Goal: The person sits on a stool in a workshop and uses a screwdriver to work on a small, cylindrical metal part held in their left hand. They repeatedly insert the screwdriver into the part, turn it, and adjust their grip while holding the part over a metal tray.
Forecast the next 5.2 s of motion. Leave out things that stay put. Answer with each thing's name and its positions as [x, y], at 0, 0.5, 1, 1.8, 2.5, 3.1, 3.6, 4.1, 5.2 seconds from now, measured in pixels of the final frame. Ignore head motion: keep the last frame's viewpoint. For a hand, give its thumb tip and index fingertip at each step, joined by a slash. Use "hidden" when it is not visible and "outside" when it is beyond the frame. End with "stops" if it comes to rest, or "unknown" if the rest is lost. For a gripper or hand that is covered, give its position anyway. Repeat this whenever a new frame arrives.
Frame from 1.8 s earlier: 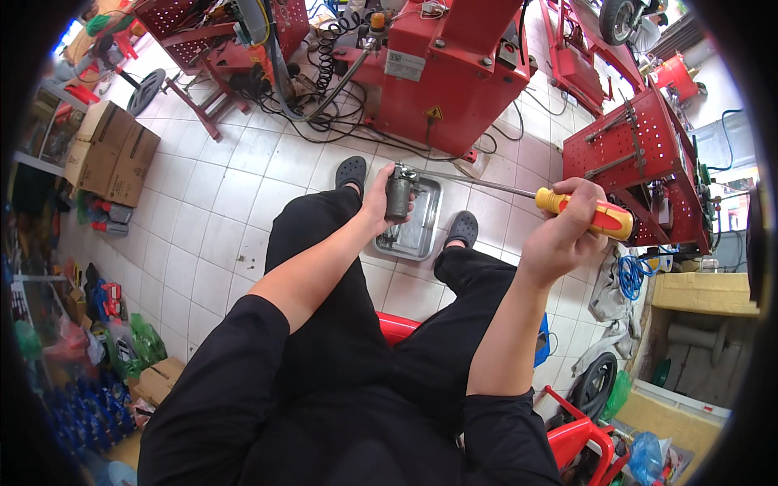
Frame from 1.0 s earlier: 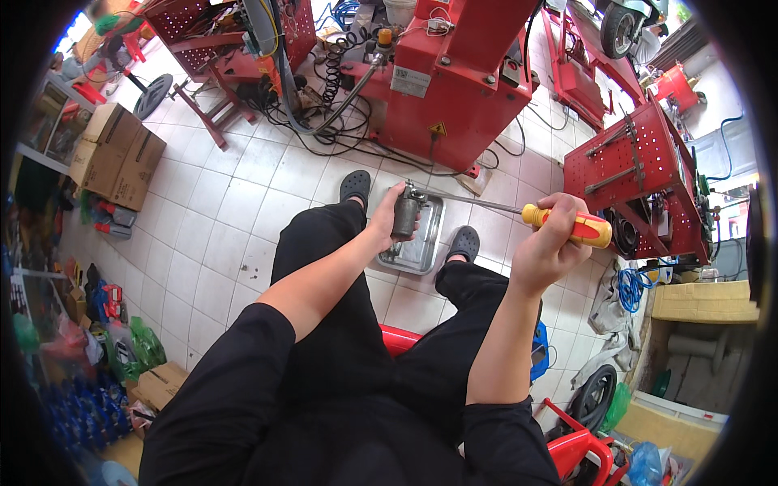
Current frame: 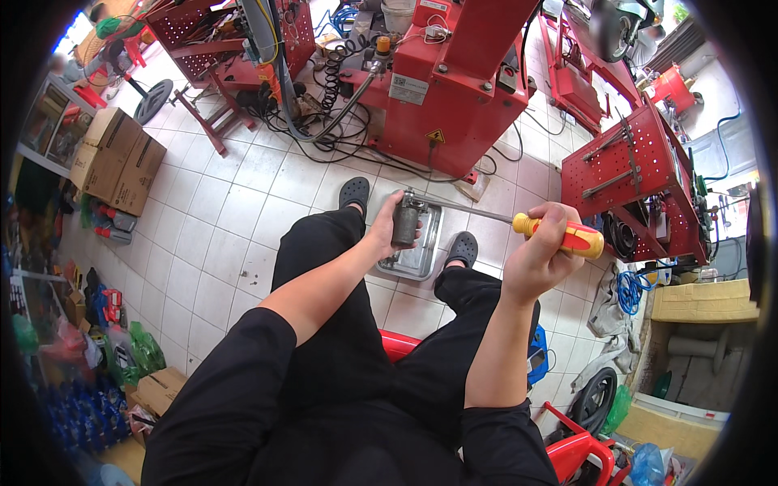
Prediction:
yellow and red handled screwdriver: [511, 220] [500, 225] [481, 222] [477, 223] [495, 215] [515, 233] [504, 236] [502, 214] [512, 204]
cylindrical metal motor part: [405, 221] [405, 222] [407, 226] [405, 228] [404, 237] [411, 239] [412, 239] [411, 235] [407, 228]
left hand: [398, 191]/[419, 211] [397, 190]/[418, 211] [401, 196]/[422, 212] [399, 197]/[420, 216] [400, 202]/[419, 226] [412, 209]/[427, 231] [414, 206]/[427, 230] [409, 204]/[423, 228] [401, 197]/[418, 220]
right hand: [553, 208]/[533, 215] [532, 212]/[522, 221] [484, 203]/[492, 216] [481, 207]/[489, 217] [500, 192]/[503, 201] [575, 257]/[565, 217] [589, 281]/[577, 217] [524, 191]/[541, 188] [475, 192]/[481, 216]

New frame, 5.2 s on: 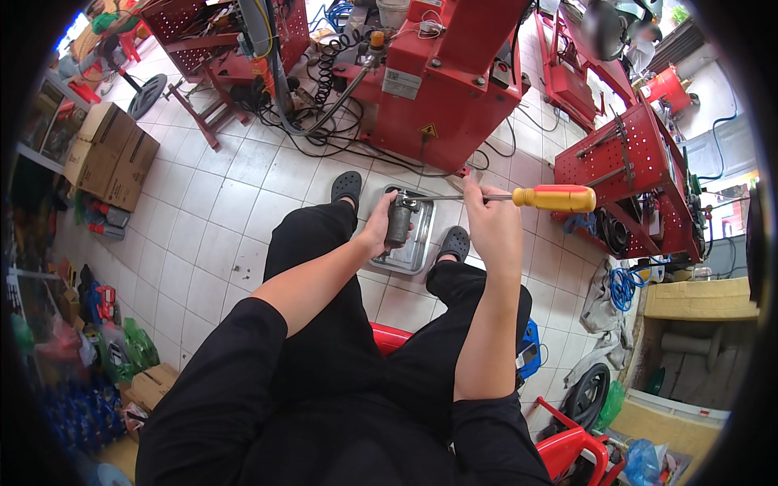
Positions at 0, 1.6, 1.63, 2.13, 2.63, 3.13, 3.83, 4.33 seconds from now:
yellow and red handled screwdriver: [503, 197] [501, 190] [503, 190] [504, 191] [500, 194] [499, 198] [513, 198] [470, 203]
right hand: [467, 185]/[472, 208] [471, 190]/[476, 196] [471, 188]/[476, 194] [476, 181]/[479, 187] [471, 193]/[479, 186] [472, 195]/[479, 189] [486, 196]/[495, 190] [463, 202]/[468, 201]

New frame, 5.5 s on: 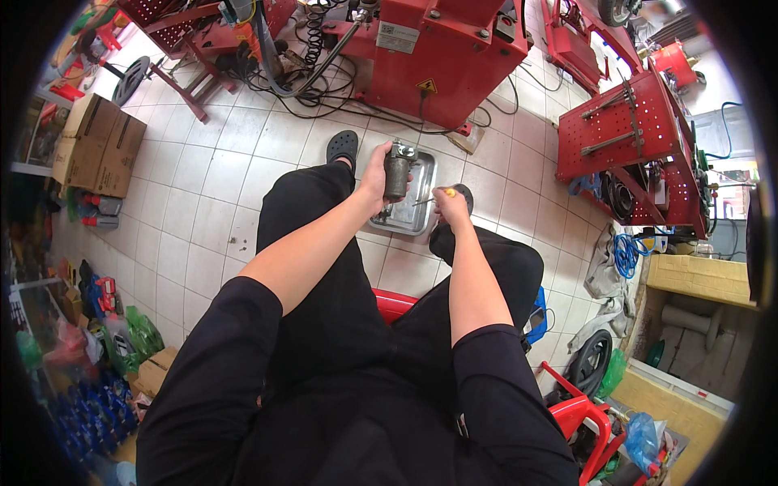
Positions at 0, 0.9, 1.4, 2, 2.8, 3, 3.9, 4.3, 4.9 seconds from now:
yellow and red handled screwdriver: [439, 197] [442, 201] [442, 199] [497, 146] [481, 169] [525, 245] [359, 255] stops
right hand: [433, 191]/[435, 193] [439, 200]/[445, 196] [440, 195]/[446, 193] [530, 132]/[519, 138] [531, 140]/[508, 151] [547, 281]/[493, 239] [325, 328]/[342, 294] stops

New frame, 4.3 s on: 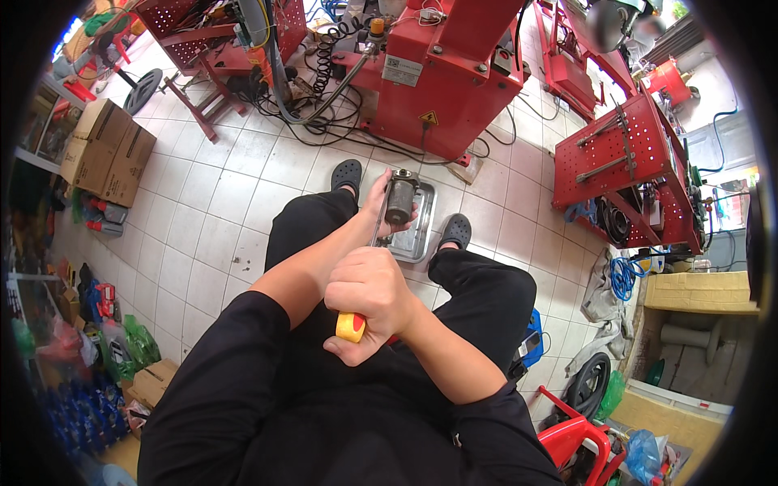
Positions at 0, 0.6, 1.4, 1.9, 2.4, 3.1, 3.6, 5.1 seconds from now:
yellow and red handled screwdriver: [365, 272] [369, 270] [361, 302] [411, 248] [404, 251] [409, 253] [409, 254] [414, 269]
left hand: [385, 167]/[413, 191] [387, 170]/[415, 194] [385, 174]/[413, 195] [374, 175]/[403, 187] [372, 172]/[398, 185] stops
right hand: [331, 337]/[350, 306] [333, 336]/[351, 304] [340, 333]/[349, 294] [427, 291]/[436, 269] [417, 300]/[417, 278] [415, 287]/[430, 272] [416, 295]/[424, 270] [412, 272]/[407, 283]

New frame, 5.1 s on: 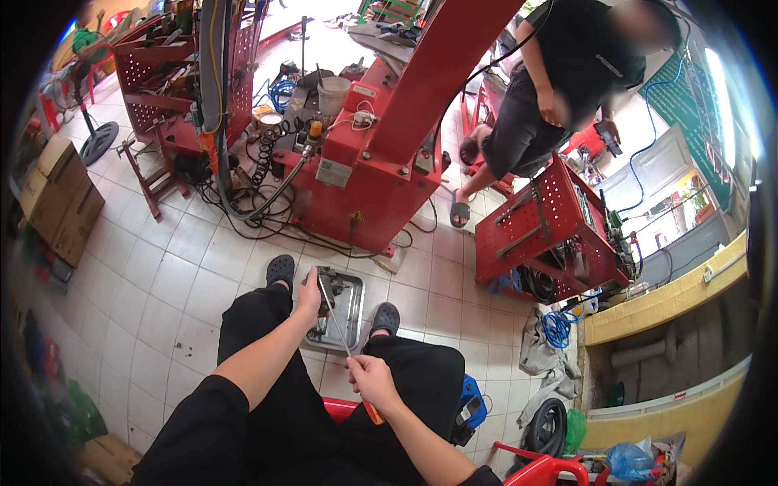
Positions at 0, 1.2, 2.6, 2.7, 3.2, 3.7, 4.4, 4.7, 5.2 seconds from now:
yellow and red handled screwdriver: [349, 356] [341, 368] [338, 374] stops
cylindrical metal motor part: [325, 293] [335, 291] [339, 295] stops
left hand: [316, 266]/[326, 280] [316, 269]/[336, 283] [328, 271]/[337, 286] [329, 271]/[340, 287] [330, 271]/[342, 288] [331, 272]/[341, 288] [325, 269]/[342, 287] [326, 269]/[343, 287] [334, 274]/[333, 285]
right hand: [348, 359]/[344, 368] [341, 346]/[333, 353] [336, 339]/[327, 343] [337, 338]/[327, 343] [332, 339]/[331, 343] [331, 341]/[331, 343] [332, 339]/[335, 343] [336, 337]/[335, 341] [338, 335]/[332, 340]

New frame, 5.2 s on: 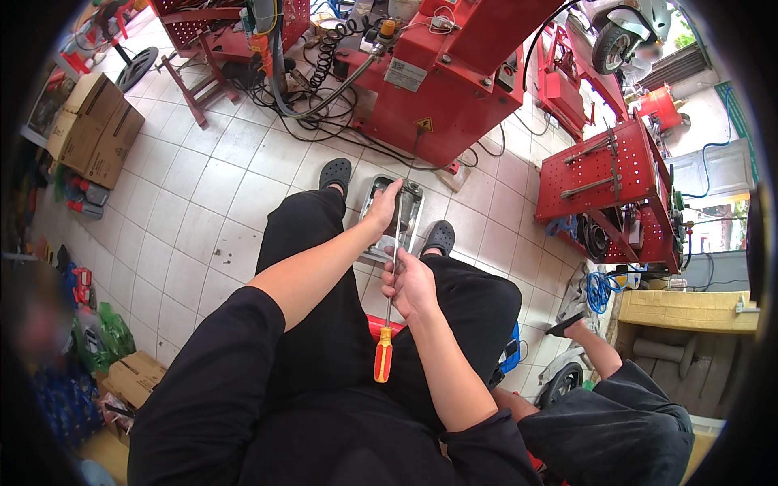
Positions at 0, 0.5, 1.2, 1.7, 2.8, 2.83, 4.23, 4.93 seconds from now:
yellow and red handled screwdriver: [391, 294] [391, 296] [388, 298] [423, 236] [417, 233] stops
left hand: [400, 181]/[396, 194] [397, 184]/[405, 198] [395, 185]/[408, 200] [392, 185]/[401, 193] [399, 196]/[388, 178] stops
right hand: [398, 249]/[389, 253] [395, 249]/[391, 255] [390, 251]/[393, 258] [414, 195]/[415, 198] stops

